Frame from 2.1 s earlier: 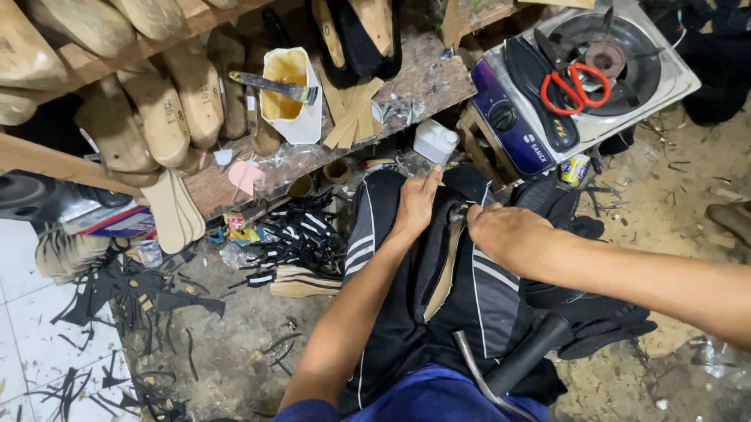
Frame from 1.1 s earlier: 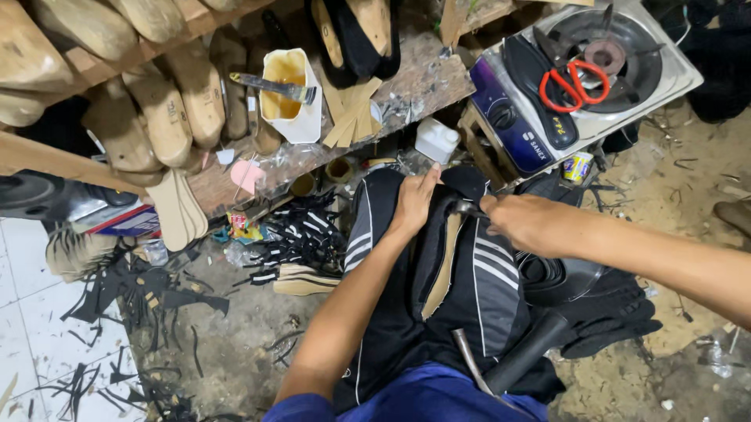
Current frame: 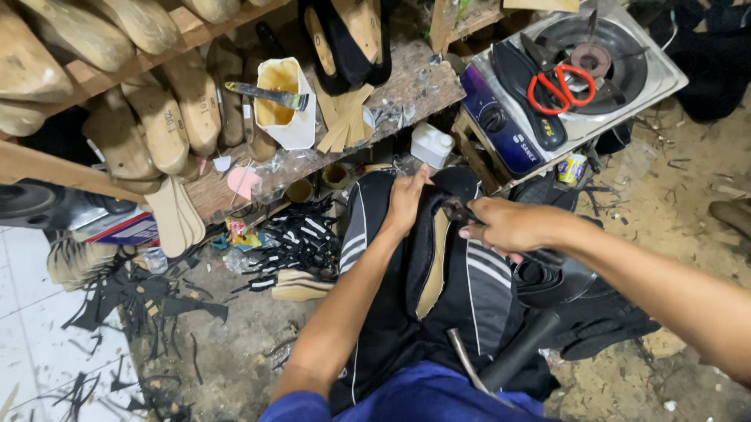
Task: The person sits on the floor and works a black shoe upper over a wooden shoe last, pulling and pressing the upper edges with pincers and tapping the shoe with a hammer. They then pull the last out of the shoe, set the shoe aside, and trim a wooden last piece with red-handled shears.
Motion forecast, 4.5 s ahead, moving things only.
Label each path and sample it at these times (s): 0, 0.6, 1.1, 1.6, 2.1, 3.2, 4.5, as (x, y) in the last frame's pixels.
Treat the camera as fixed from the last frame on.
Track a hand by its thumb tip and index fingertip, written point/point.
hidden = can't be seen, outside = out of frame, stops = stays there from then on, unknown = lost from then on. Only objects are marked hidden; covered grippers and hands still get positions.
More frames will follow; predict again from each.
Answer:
black shoe upper on wooden last: (428, 256) (408, 202) (408, 208) (391, 222) (387, 226) (375, 231) (374, 241)
metal pincers: (465, 215) (446, 233) (440, 239) (418, 248) (404, 250) (396, 256) (388, 270)
left hand: (426, 164)/(437, 190) (380, 123)/(408, 166) (373, 133)/(403, 176) (345, 154)/(372, 193) (339, 163)/(367, 199) (315, 175)/(342, 209) (312, 187)/(338, 223)
right hand: (461, 232)/(484, 234) (454, 257)/(470, 242) (445, 266)/(468, 256) (428, 279)/(444, 266) (414, 278)/(429, 267) (392, 282)/(397, 267) (393, 292)/(409, 279)

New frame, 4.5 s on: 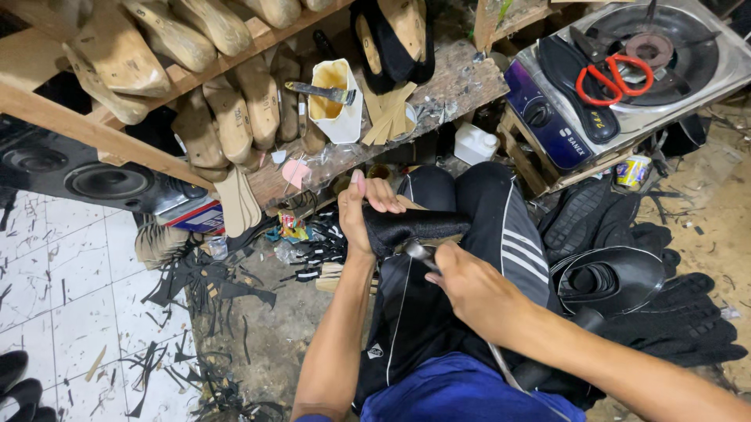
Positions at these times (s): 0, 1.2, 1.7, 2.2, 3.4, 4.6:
black shoe upper on wooden last: (411, 227) (412, 235) (409, 231) (469, 206) (482, 215) (476, 206)
metal pincers: (424, 257) (419, 265) (418, 278) (449, 373) stops
black-handled cobbler's hammer: (522, 375) (522, 375) (522, 375) (525, 375) (495, 241) (530, 187)
left hand: (355, 175)/(377, 209) (353, 186)/(375, 220) (340, 181)/(364, 209) (380, 168)/(392, 182) (395, 169)/(412, 187) (384, 165)/(410, 168)
right hand: (426, 277)/(443, 265) (426, 290)/(444, 282) (420, 308)/(434, 297) (567, 380)/(536, 344) (487, 256)/(488, 252) (509, 199)/(518, 174)

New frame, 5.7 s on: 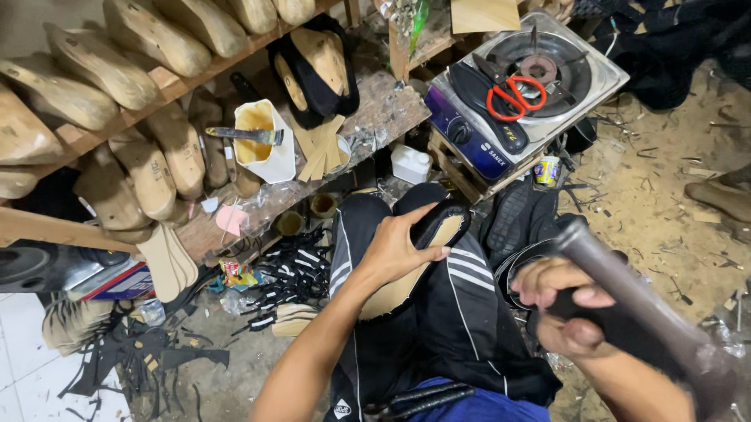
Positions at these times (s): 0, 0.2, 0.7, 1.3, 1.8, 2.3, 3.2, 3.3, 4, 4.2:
black shoe upper on wooden last: (413, 263) (405, 260) (404, 265) (401, 263) (399, 261) (402, 263) (392, 223) (390, 220) (404, 216) (403, 218)
black-handled cobbler's hammer: (628, 316) (479, 244) (525, 245) (498, 222) (495, 252) (515, 244) (513, 229) (481, 226) (520, 217) (510, 218)
left hand: (447, 255)/(434, 203) (441, 251)/(432, 202) (439, 249)/(423, 203) (435, 246)/(419, 206) (431, 244)/(414, 207) (434, 247)/(422, 207) (423, 238)/(434, 177) (423, 238)/(434, 177) (421, 238)/(431, 178) (423, 236)/(428, 174)
right hand: (551, 313)/(546, 284) (476, 267)/(484, 257) (482, 247)/(485, 225) (481, 239)/(483, 227) (478, 261)/(480, 260) (480, 241)/(486, 234) (485, 240)/(491, 219) (473, 241)/(480, 224) (488, 228)/(497, 212) (491, 234)/(499, 216)

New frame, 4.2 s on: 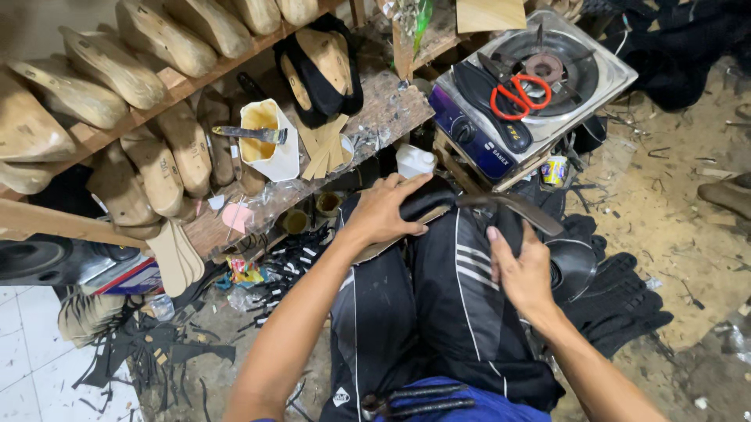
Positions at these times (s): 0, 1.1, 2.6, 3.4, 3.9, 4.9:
black shoe upper on wooden last: (405, 217) (400, 250) (354, 253) (411, 243) (366, 217) (375, 211)
black-handled cobbler's hammer: (512, 218) (500, 293) (395, 292) (460, 355) stops
left hand: (425, 236)/(431, 173) (444, 282)/(389, 201) (284, 237)/(307, 234) (394, 289)/(399, 266) (371, 203)/(356, 169) (364, 197)/(371, 179)
right hand: (492, 234)/(502, 216) (526, 309)/(523, 279) (423, 306)/(423, 302) (420, 318)/(432, 260) (413, 345)/(413, 331) (421, 344)/(417, 332)

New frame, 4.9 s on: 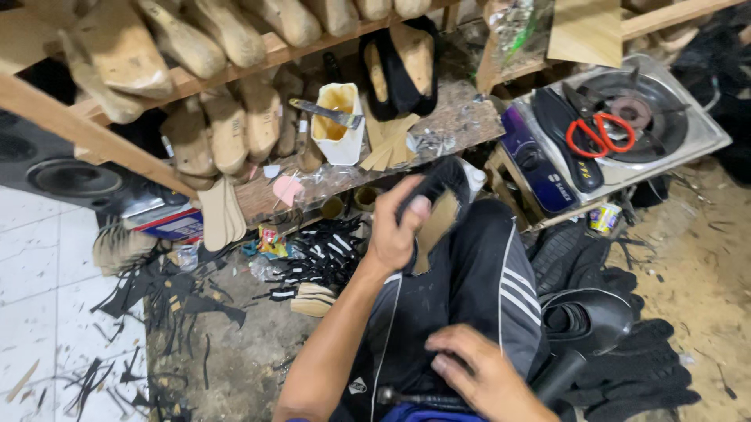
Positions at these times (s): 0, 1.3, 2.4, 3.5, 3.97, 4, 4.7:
black shoe upper on wooden last: (434, 217) (443, 263) (449, 231) (463, 229) (445, 240) (448, 244) (470, 297)
tan cardboard strip: hidden hidden (453, 231) (449, 229) (459, 227) (475, 214) (458, 123)
left hand: (426, 201)/(433, 185) (414, 194)/(414, 188) (391, 215)/(402, 208) (414, 232)/(408, 219) (395, 242)/(394, 231) (394, 242)/(393, 235) (465, 347)/(446, 271)
right hand: (442, 360)/(441, 347) (516, 248)/(521, 220) (479, 228)/(485, 223) (535, 344)/(530, 321) (505, 236)/(509, 227) (517, 227)/(519, 222) (525, 166)/(527, 147)

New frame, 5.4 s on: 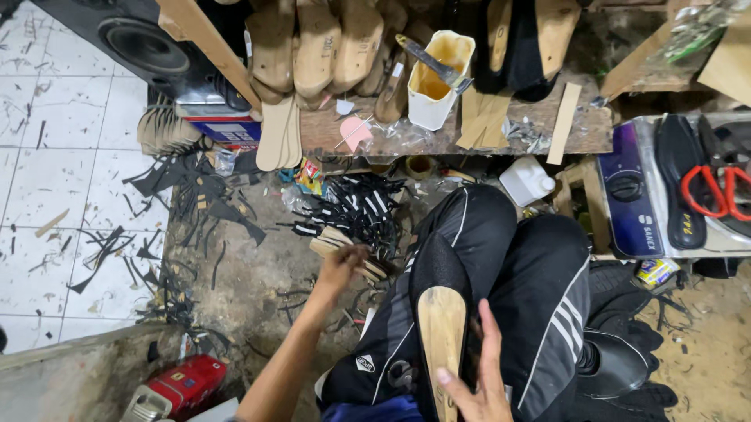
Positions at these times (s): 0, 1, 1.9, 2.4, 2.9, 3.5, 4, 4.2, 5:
black decorative strap with buckle: hidden (373, 211) (459, 236) (476, 242) (474, 259) (464, 264) (443, 276) (444, 275) (471, 305)
left hand: (361, 248)/(370, 245) (373, 201)/(372, 198) (412, 252)/(428, 224) (418, 231)/(437, 242) (441, 263)/(443, 245) (427, 261)/(432, 251) (412, 273)/(414, 271) (415, 274)/(415, 273) (429, 296)/(429, 290)
right hand: (442, 367)/(483, 306) (521, 318)/(527, 288) (473, 256)/(474, 230) (526, 286)/(579, 236) (514, 265)/(511, 259) (502, 270)/(500, 266) (473, 275)/(474, 278) (474, 279)/(476, 283) (512, 315)/(513, 316)

